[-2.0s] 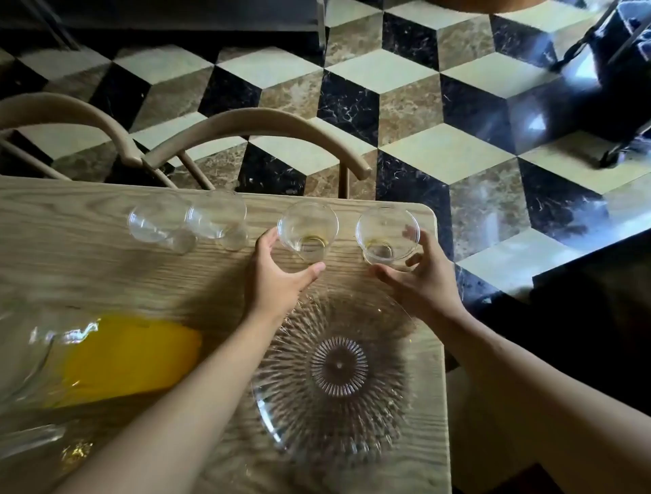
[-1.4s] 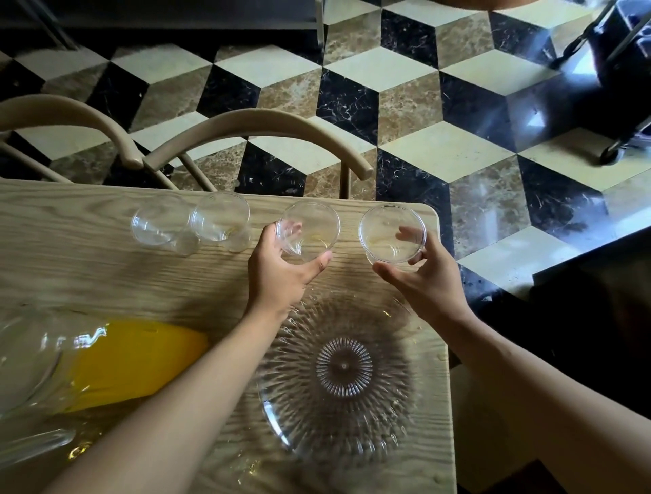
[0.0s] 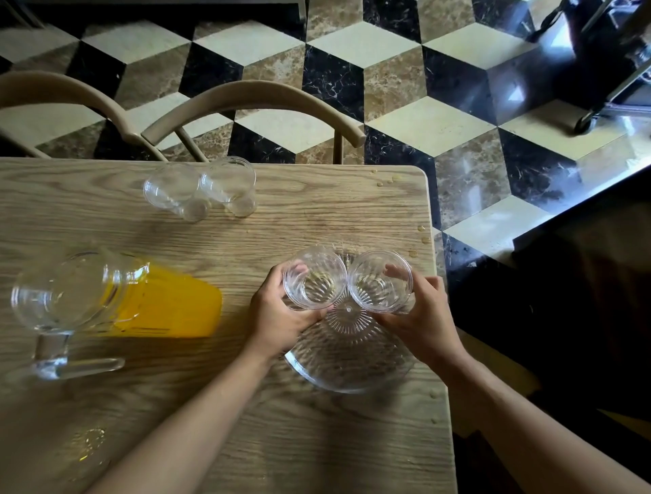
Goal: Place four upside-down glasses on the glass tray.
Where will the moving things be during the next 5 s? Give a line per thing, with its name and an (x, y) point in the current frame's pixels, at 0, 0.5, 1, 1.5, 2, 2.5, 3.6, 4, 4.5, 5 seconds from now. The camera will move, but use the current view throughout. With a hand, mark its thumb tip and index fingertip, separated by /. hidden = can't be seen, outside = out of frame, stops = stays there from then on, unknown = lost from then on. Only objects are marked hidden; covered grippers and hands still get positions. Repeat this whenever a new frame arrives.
clear plastic cup: (176, 193) (176, 193) (176, 193) (176, 193) (176, 193) (184, 194) (52, 74) (232, 242) (311, 347) (312, 340)
clear plastic cup: (230, 186) (230, 186) (230, 186) (230, 186) (230, 186) (239, 188) (287, 142) (425, 253) (407, 353) (389, 349)
left hand: (333, 310)/(303, 267) (336, 325)/(268, 246) (311, 265)/(216, 166) (91, 183)/outside (167, 237)/(144, 197) (197, 231)/(176, 189) (118, 137)/(60, 70) (275, 284)/(218, 218) (331, 376)/(298, 319) (327, 371)/(299, 320)
right hand: (368, 315)/(386, 267) (375, 332)/(425, 250) (347, 265)/(385, 155) (256, 223)/(286, 139) (258, 226)/(269, 177) (261, 224)/(245, 173) (283, 191)/(300, 128) (397, 304)/(417, 212) (387, 385)/(410, 324) (373, 377)/(396, 326)

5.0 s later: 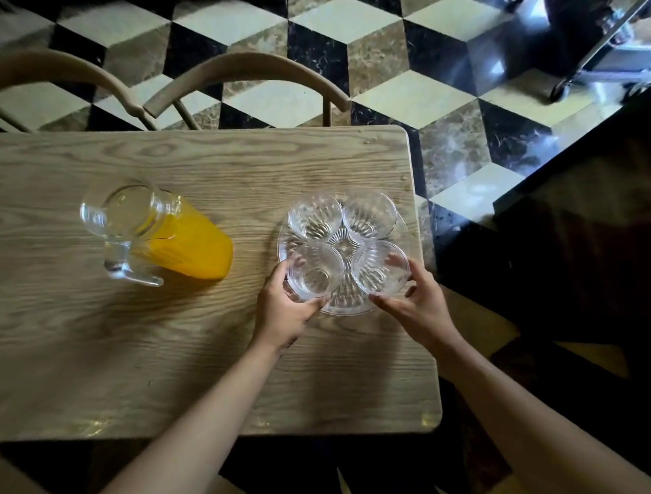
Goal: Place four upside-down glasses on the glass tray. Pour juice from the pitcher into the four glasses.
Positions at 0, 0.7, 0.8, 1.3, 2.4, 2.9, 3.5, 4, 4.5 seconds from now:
glass pitcher with handle: (163, 230) (163, 230) (163, 230) (163, 230) (159, 227) (155, 232) (188, 325) (392, 401) (466, 330)
left hand: (329, 298)/(303, 259) (331, 302)/(300, 257) (330, 305)/(300, 259) (272, 338)/(233, 305) (183, 274)/(180, 212) (188, 282)/(178, 232) (254, 354)/(205, 307) (410, 409)/(344, 350) (468, 369)/(410, 315)
right hand: (368, 297)/(386, 257) (372, 304)/(389, 257) (373, 307)/(395, 258) (353, 336)/(363, 320) (139, 253)/(137, 277) (160, 260)/(152, 289) (235, 342)/(230, 368) (456, 411)/(457, 455) (527, 334)/(544, 371)

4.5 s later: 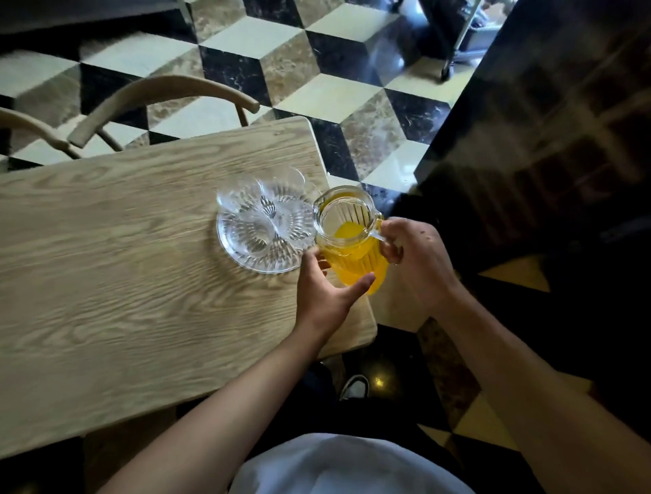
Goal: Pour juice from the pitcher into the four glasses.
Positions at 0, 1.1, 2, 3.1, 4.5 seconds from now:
glass pitcher with handle: (351, 238) (356, 228) (360, 228) (363, 221) (370, 217)
left hand: (372, 276)/(328, 252) (383, 252)/(359, 249) (384, 247)/(372, 250) (387, 236)/(379, 245) (391, 227)/(387, 236)
right hand: (381, 225)/(392, 243) (350, 203)/(376, 220) (336, 201)/(362, 211) (326, 198)/(353, 204) (325, 196)/(352, 204)

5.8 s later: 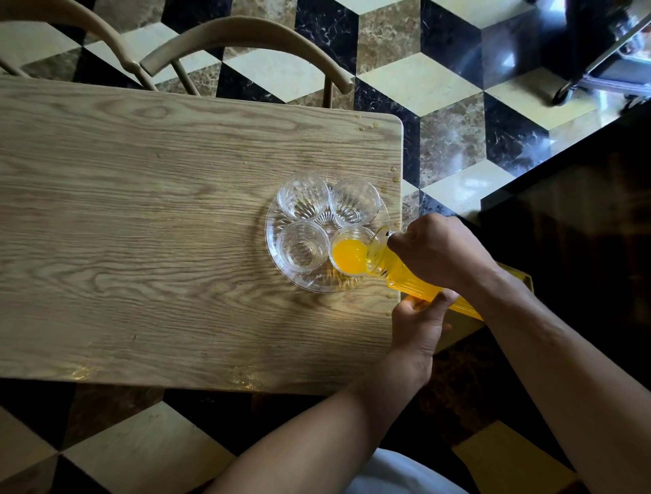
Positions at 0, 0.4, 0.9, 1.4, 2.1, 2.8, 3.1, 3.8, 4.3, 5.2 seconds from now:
glass pitcher with handle: (439, 273) (437, 273) (422, 272) (442, 240) (435, 211) stops
left hand: (461, 291)/(448, 292) (456, 294)/(445, 295) (447, 300)/(423, 302) (467, 265)/(443, 269) (460, 230)/(444, 235) (460, 221)/(449, 230) (460, 219)/(448, 233) (462, 221)/(449, 235) (463, 220)/(451, 234) (462, 219)/(442, 239)
right hand: (393, 232)/(423, 253) (391, 231)/(420, 253) (399, 232)/(427, 258) (426, 199)/(453, 220) (406, 175)/(433, 191) (392, 174)/(418, 187) (390, 174)/(416, 186) (389, 174)/(418, 186) (389, 172)/(416, 186) (394, 169)/(421, 183)

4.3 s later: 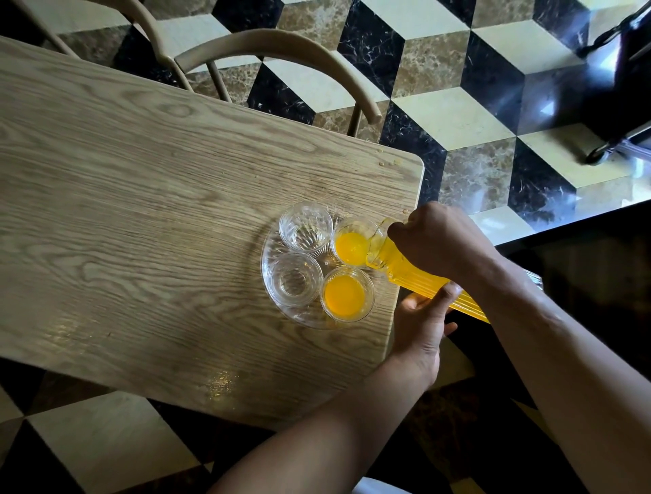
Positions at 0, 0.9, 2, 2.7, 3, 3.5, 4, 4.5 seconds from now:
glass pitcher with handle: (438, 269) (436, 270) (392, 251) (380, 245) (374, 243) (373, 242) (379, 242) (381, 242)
left hand: (465, 288)/(451, 296) (464, 289)/(440, 300) (421, 266)/(392, 285) (408, 255)/(384, 276) (402, 249)/(388, 270) (401, 248)/(391, 268) (408, 247)/(399, 269) (412, 248)/(404, 270)
right hand: (397, 223)/(422, 243) (403, 221)/(428, 242) (358, 197)/(382, 220) (337, 190)/(363, 212) (329, 191)/(355, 208) (326, 192)/(352, 209) (331, 191)/(356, 208) (331, 188)/(358, 205)

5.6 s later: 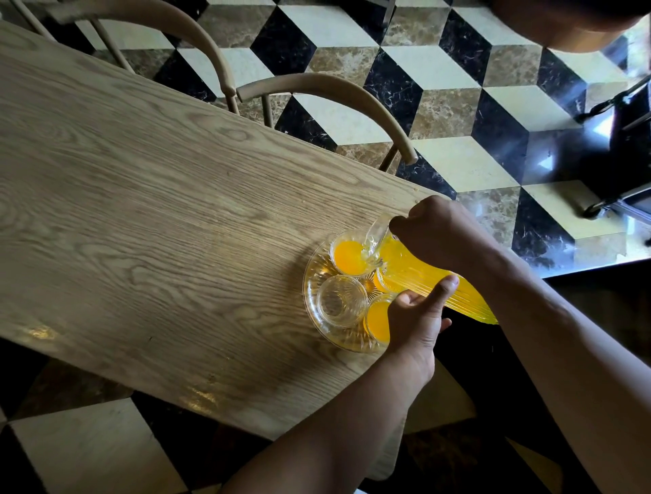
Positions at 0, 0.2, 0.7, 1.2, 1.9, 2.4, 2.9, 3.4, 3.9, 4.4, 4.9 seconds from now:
glass pitcher with handle: (430, 272) (431, 272) (434, 293) (424, 320) (432, 324) (433, 325) (439, 321) (444, 320) (446, 318) (444, 313) (439, 309)
left hand: (460, 283)/(428, 301) (458, 287)/(429, 298) (462, 310)/(427, 323) (451, 338)/(426, 347) (447, 344)/(427, 355) (446, 343)/(431, 355) (445, 337)/(440, 350) (443, 332)/(434, 344) (441, 328)/(435, 339) (437, 322)/(442, 337) (431, 319)/(437, 337)
right hand: (396, 218)/(420, 239) (399, 218)/(418, 242) (398, 239)/(423, 265) (385, 273)/(415, 296) (376, 282)/(403, 301) (375, 281)/(400, 299) (376, 277)/(398, 294) (375, 276)/(397, 292) (374, 274)/(394, 290) (368, 272)/(388, 285) (358, 275)/(374, 286)

